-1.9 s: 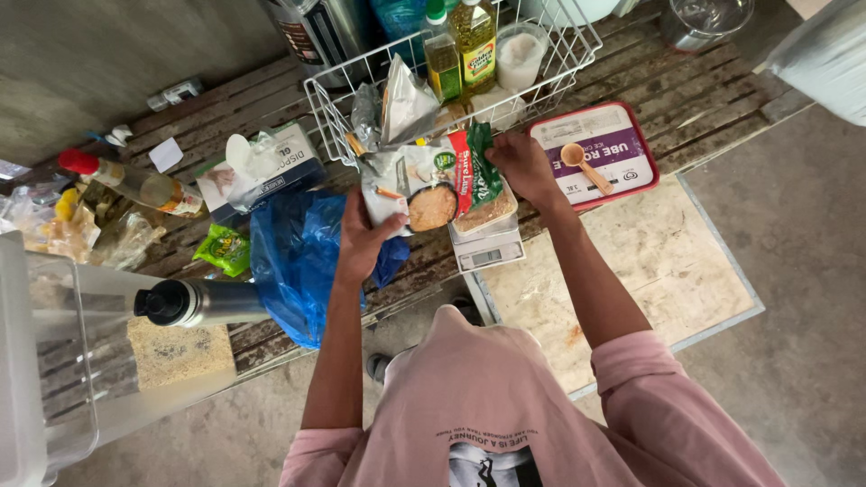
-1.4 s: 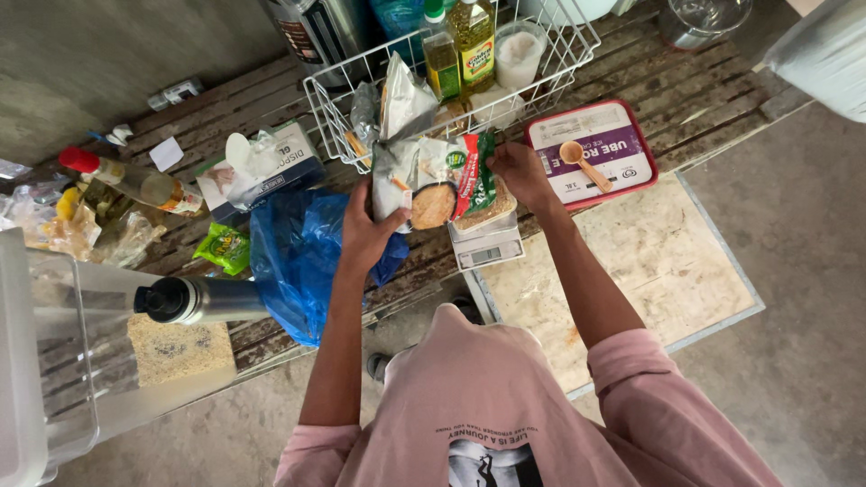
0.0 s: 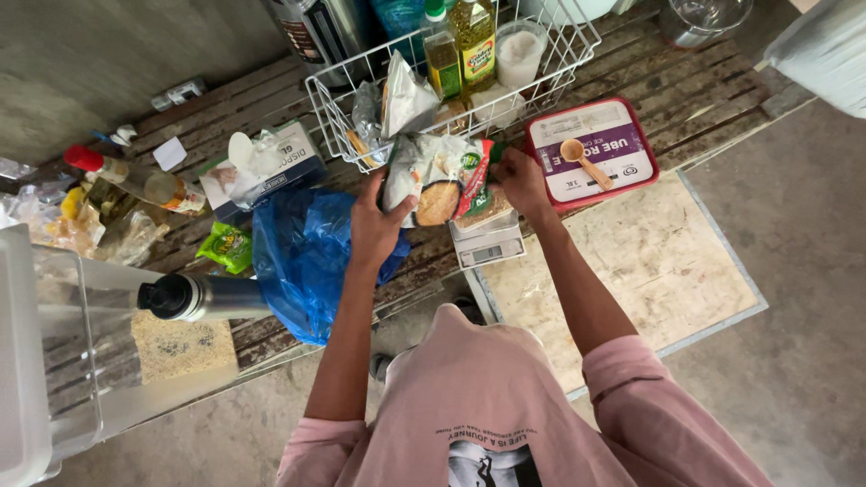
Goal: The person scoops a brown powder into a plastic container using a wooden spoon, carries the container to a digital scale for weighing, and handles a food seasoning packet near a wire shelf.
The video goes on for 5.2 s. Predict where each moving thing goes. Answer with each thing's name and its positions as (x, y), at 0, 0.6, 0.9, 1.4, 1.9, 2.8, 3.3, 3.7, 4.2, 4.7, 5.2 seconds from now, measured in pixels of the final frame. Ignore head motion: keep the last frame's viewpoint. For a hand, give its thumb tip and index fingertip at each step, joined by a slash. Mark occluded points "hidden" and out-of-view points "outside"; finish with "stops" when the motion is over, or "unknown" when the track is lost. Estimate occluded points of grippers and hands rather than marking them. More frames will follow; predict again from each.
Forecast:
green and white Knorr seasoning packet: (441, 177) (448, 174) (449, 176) (453, 173) (454, 172) (459, 165) (454, 167) (447, 173) (434, 184) (441, 179) (447, 176)
left hand: (414, 197)/(390, 169) (425, 191)/(399, 163) (427, 191)/(403, 164) (425, 188)/(404, 162) (429, 181)/(405, 155) (433, 175)/(411, 146) (431, 174)/(406, 145) (413, 183)/(390, 159) (396, 202)/(375, 183) (407, 195)/(383, 176) (418, 189)/(395, 164)
right hand: (494, 168)/(498, 168) (501, 170)/(503, 171) (506, 171)/(507, 166) (504, 174)/(502, 167) (503, 174)/(506, 173) (510, 176)/(516, 176) (506, 174)/(509, 175) (503, 171)/(507, 172) (494, 171)/(500, 173) (501, 168)/(508, 172) (505, 168)/(511, 170)

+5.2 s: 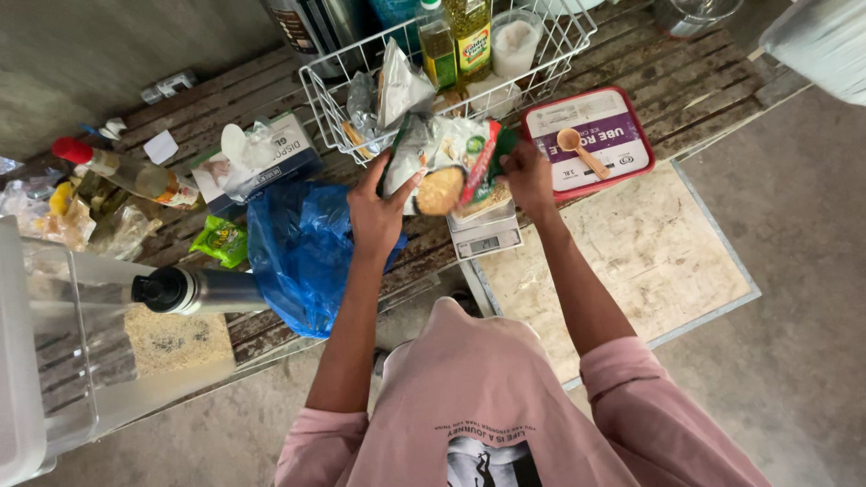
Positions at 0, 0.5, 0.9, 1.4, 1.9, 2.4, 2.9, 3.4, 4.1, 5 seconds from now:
left hand: (418, 175)/(394, 149) (430, 172)/(408, 146) (439, 169)/(412, 140) (435, 163)/(411, 138) (433, 167)/(410, 145) (401, 175)/(381, 156) (405, 181)/(379, 159) (429, 175)/(405, 152) (428, 168)/(407, 143) (427, 166)/(407, 140)

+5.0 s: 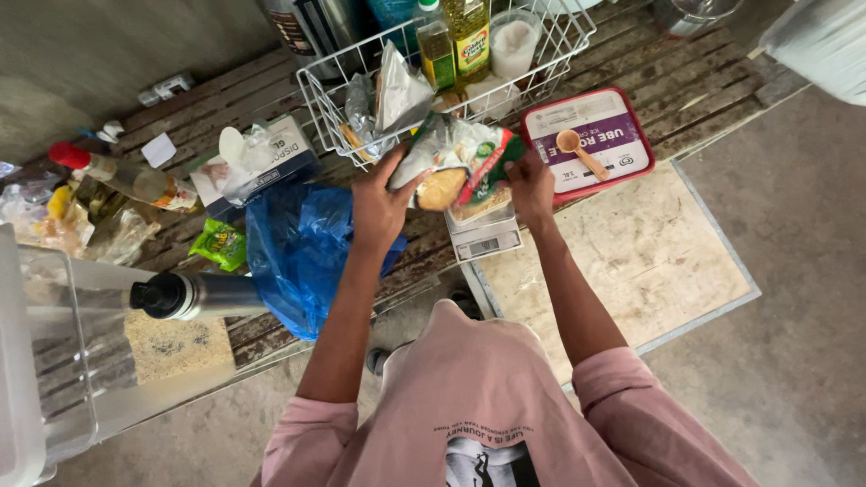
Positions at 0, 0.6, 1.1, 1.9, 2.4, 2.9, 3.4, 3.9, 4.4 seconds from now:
left hand: (427, 171)/(407, 145) (435, 171)/(415, 146) (429, 172)/(408, 146) (428, 175)/(405, 152) (430, 176)/(410, 152) (426, 173)/(409, 151) (428, 174)/(412, 154) (427, 174)/(412, 151) (402, 184)/(390, 170)

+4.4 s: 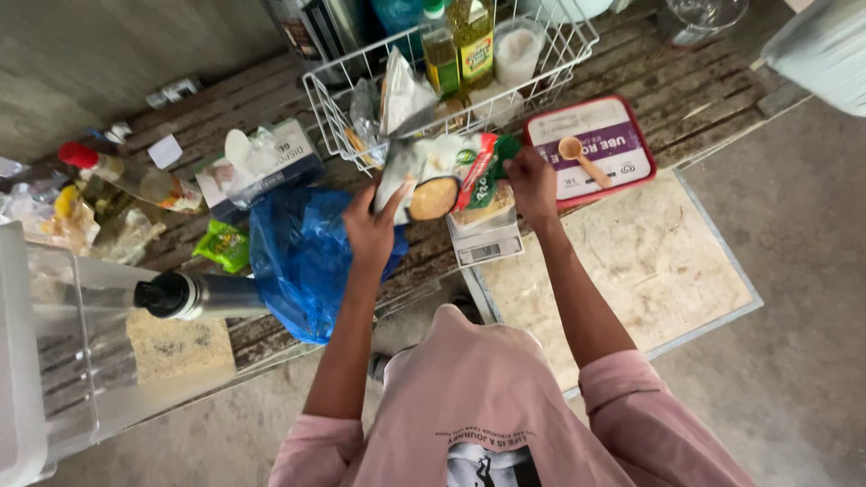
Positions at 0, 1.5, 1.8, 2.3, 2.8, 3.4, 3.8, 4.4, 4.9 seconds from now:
green and white Knorr seasoning packet: (442, 174) (402, 192) (401, 193) (424, 184) (438, 162) (457, 152) stops
left hand: (401, 189)/(389, 175) (375, 243)/(362, 229) (373, 241)/(362, 228) (392, 225)/(372, 204) (400, 193)/(385, 182) (417, 173)/(410, 172) (428, 176)/(423, 167) (428, 174)/(418, 163) (431, 169)/(427, 167)
right hand: (506, 160)/(508, 160) (453, 160)/(454, 150) (453, 161)/(456, 152) (485, 160)/(488, 145) (497, 164)/(495, 149) (505, 166)/(501, 155) (506, 167)/(504, 155) (507, 169)/(504, 158) (510, 169)/(506, 161)

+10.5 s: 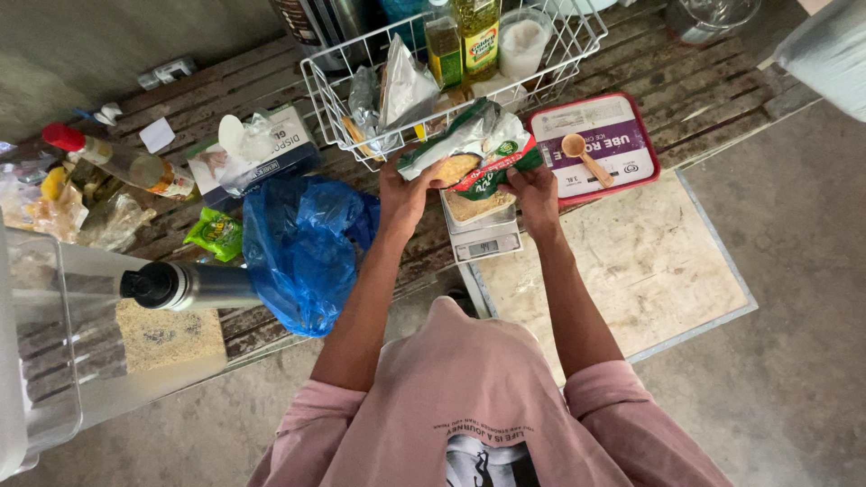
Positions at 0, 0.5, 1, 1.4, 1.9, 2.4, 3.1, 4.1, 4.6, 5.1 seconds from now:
left hand: (439, 158)/(431, 139) (434, 160)/(427, 145) (432, 163)/(429, 153) (429, 164)/(425, 154) (431, 165)/(425, 155) (429, 170)/(425, 159) (441, 165)/(436, 152) (442, 173)/(432, 149) (431, 164)/(432, 156) (428, 168)/(429, 156)

